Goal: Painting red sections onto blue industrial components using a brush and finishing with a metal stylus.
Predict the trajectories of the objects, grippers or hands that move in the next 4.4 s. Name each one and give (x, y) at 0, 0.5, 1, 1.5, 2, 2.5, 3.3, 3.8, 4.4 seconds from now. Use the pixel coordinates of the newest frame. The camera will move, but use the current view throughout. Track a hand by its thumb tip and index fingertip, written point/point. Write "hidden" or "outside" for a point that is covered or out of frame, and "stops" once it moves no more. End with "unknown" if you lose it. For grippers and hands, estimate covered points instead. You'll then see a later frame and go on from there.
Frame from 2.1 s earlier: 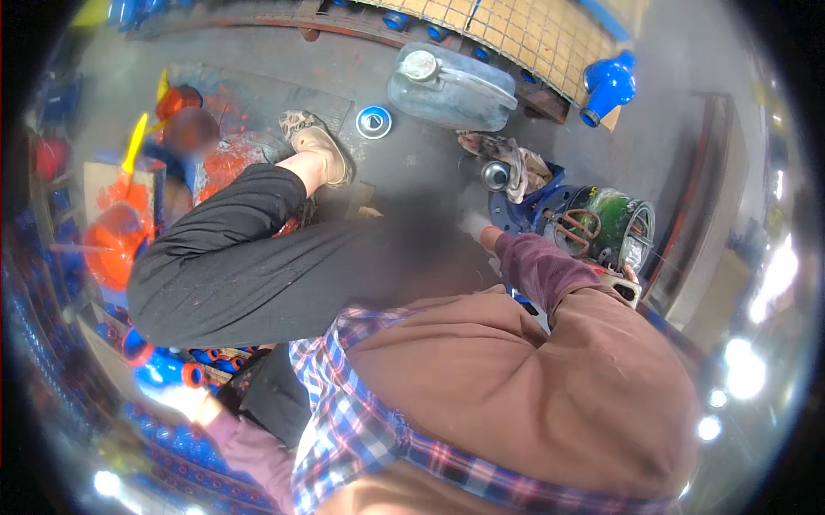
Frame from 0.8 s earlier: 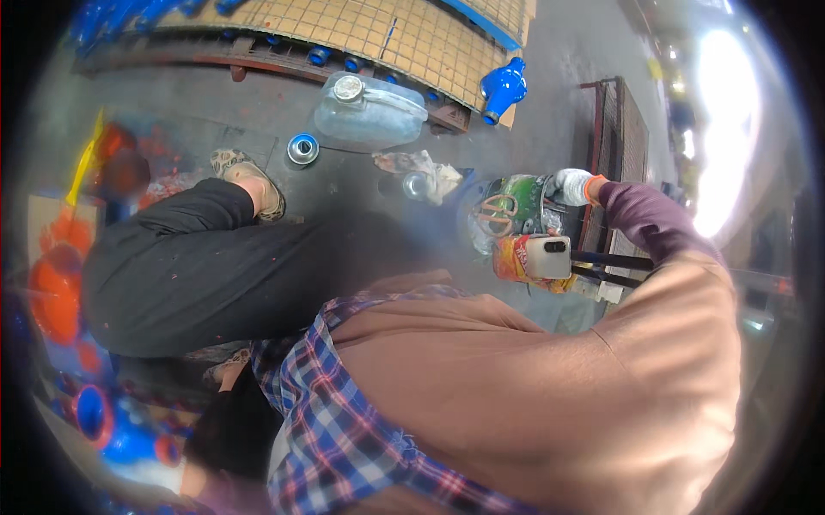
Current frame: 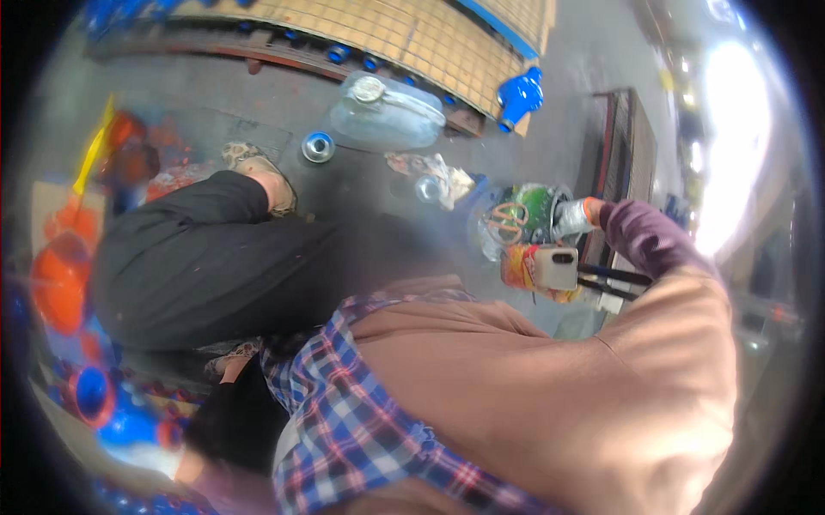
blue valve body with red ends: (121, 417) (126, 409) (137, 402) (159, 401) (171, 405) (183, 380) (185, 376) (186, 368) (160, 405)
thin metal file: hidden (465, 65) (176, 255) (152, 329) (147, 381) (150, 368) (150, 350) (151, 343) (125, 402)
left hand: (101, 415)/(102, 393) (101, 422)/(103, 386) (117, 437)/(112, 382) (156, 418)/(124, 387) (205, 397)/(141, 406) (213, 378)/(159, 367) (205, 379)/(160, 355) (209, 368)/(164, 349) (170, 413)/(128, 389)
right hand: (553, 239)/(554, 241) (510, 80)/(506, 85) (225, 294)/(191, 262) (214, 349)/(165, 320) (195, 344)/(158, 373) (195, 327)/(151, 362) (203, 317)/(161, 342) (199, 315)/(155, 340) (153, 368)/(128, 395)

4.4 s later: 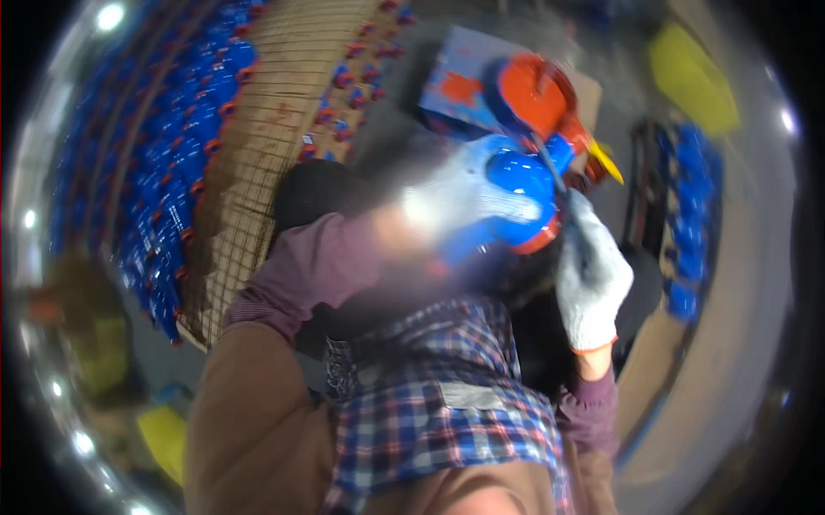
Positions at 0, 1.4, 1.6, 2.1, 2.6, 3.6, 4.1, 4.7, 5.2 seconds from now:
blue valve body with red ends: (518, 194) (284, 108) stops
thin metal file: (549, 164) (315, 84) (308, 88) (298, 83) (286, 73) (291, 81) (293, 81) (289, 82) (282, 78)
left hand: (534, 215)/(527, 158) (299, 111)/(291, 96) (296, 110)/(289, 99) (295, 110)/(288, 103) (295, 110)/(287, 97) (286, 111)/(284, 106) (285, 106)/(282, 103) (285, 120)/(289, 112) (288, 115)/(289, 108)
right hand: (578, 228)/(579, 190) (336, 100)/(329, 86) (334, 107)/(321, 90) (321, 100)/(307, 82) (315, 94)/(297, 77) (314, 97)/(298, 79) (321, 100)/(305, 85) (314, 92)/(300, 83) (310, 89)/(296, 79)

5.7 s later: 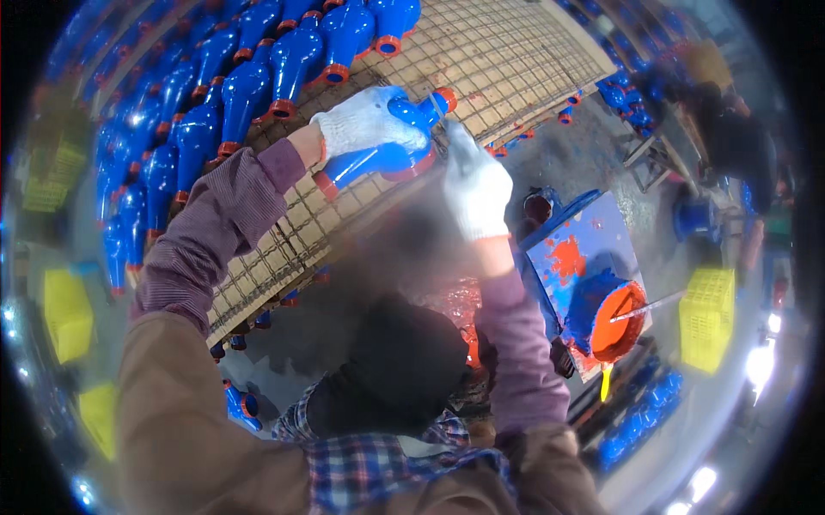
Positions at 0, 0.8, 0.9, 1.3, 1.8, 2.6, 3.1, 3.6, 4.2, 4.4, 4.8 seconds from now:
left hand: (396, 147)/(409, 142) (410, 147)/(406, 139) (410, 146)/(408, 137) (406, 149)/(408, 141) (408, 145)/(408, 138) (403, 143)/(412, 134) (407, 150)/(411, 134) (415, 139)/(403, 127) (405, 143)/(411, 138) (400, 143)/(410, 141) (409, 146)/(408, 129)

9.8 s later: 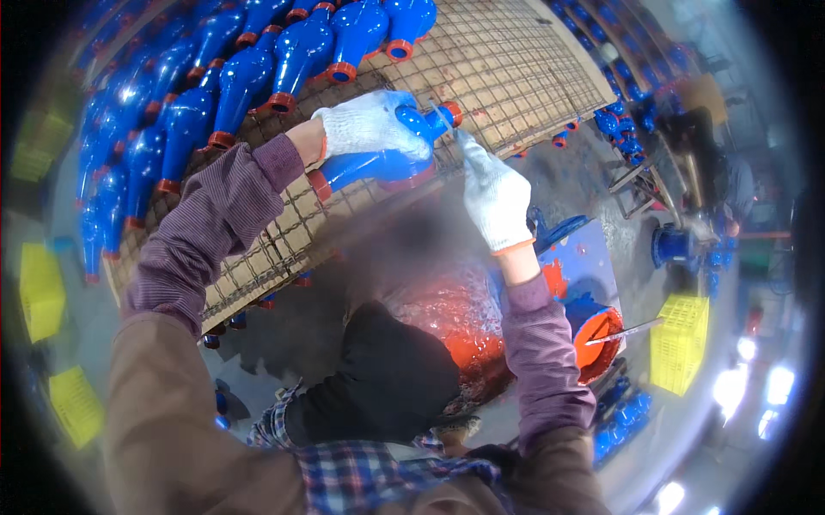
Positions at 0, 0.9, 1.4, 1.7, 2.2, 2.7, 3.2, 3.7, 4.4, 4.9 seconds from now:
blue valve body with red ends: (398, 145) (396, 146) (398, 148) (400, 147) (562, 266) (554, 452) (542, 450) (516, 457) (510, 443) (505, 453)
thin metal file: (446, 120) (445, 113) (445, 117) (448, 115) (616, 365) (624, 459) (561, 453) (546, 451) (546, 464) (547, 458)
left hand: (405, 153)/(413, 145) (407, 155)/(412, 150) (401, 164)/(416, 144) (419, 166)/(408, 131) (526, 302)/(599, 229) (523, 461)/(592, 441) (510, 467)/(569, 438) (500, 474)/(529, 457) (504, 463)/(540, 422) (508, 468)/(532, 433)
right hand: (466, 152)/(456, 128) (464, 153)/(456, 130) (464, 155)/(456, 133) (469, 162)/(461, 134) (571, 383)/(580, 384) (573, 461)/(588, 455) (531, 484)/(557, 480) (515, 476)/(549, 470) (521, 492)/(530, 481) (526, 489)/(544, 483)

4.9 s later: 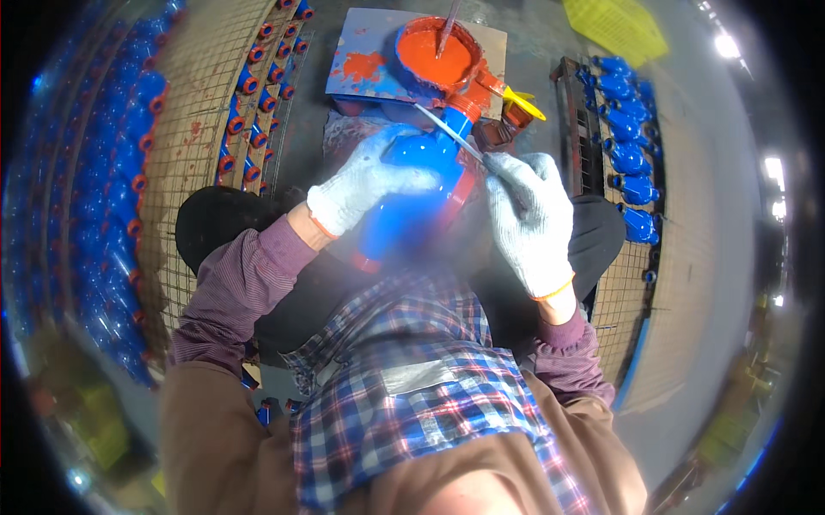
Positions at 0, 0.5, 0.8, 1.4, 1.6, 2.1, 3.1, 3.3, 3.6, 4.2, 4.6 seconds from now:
blue valve body with red ends: (419, 175) (419, 180) (419, 183) (411, 183) (415, 187) (418, 193) stops
thin metal file: (451, 134) (455, 153) (455, 161) (440, 147) (443, 150) (449, 159) (445, 174) (446, 164) (448, 175) (456, 175) (448, 165)
left hand: (428, 181)/(430, 140) (440, 205)/(429, 151) (438, 205)/(425, 161) (431, 203)/(414, 149) (434, 207)/(418, 164) (437, 220)/(428, 170) stops
right hand: (497, 186)/(496, 159) (488, 210)/(482, 175) (481, 210)/(475, 173) (472, 204)/(465, 173) (470, 205)/(464, 172) (471, 204)/(465, 172) (470, 213)/(464, 182) stops

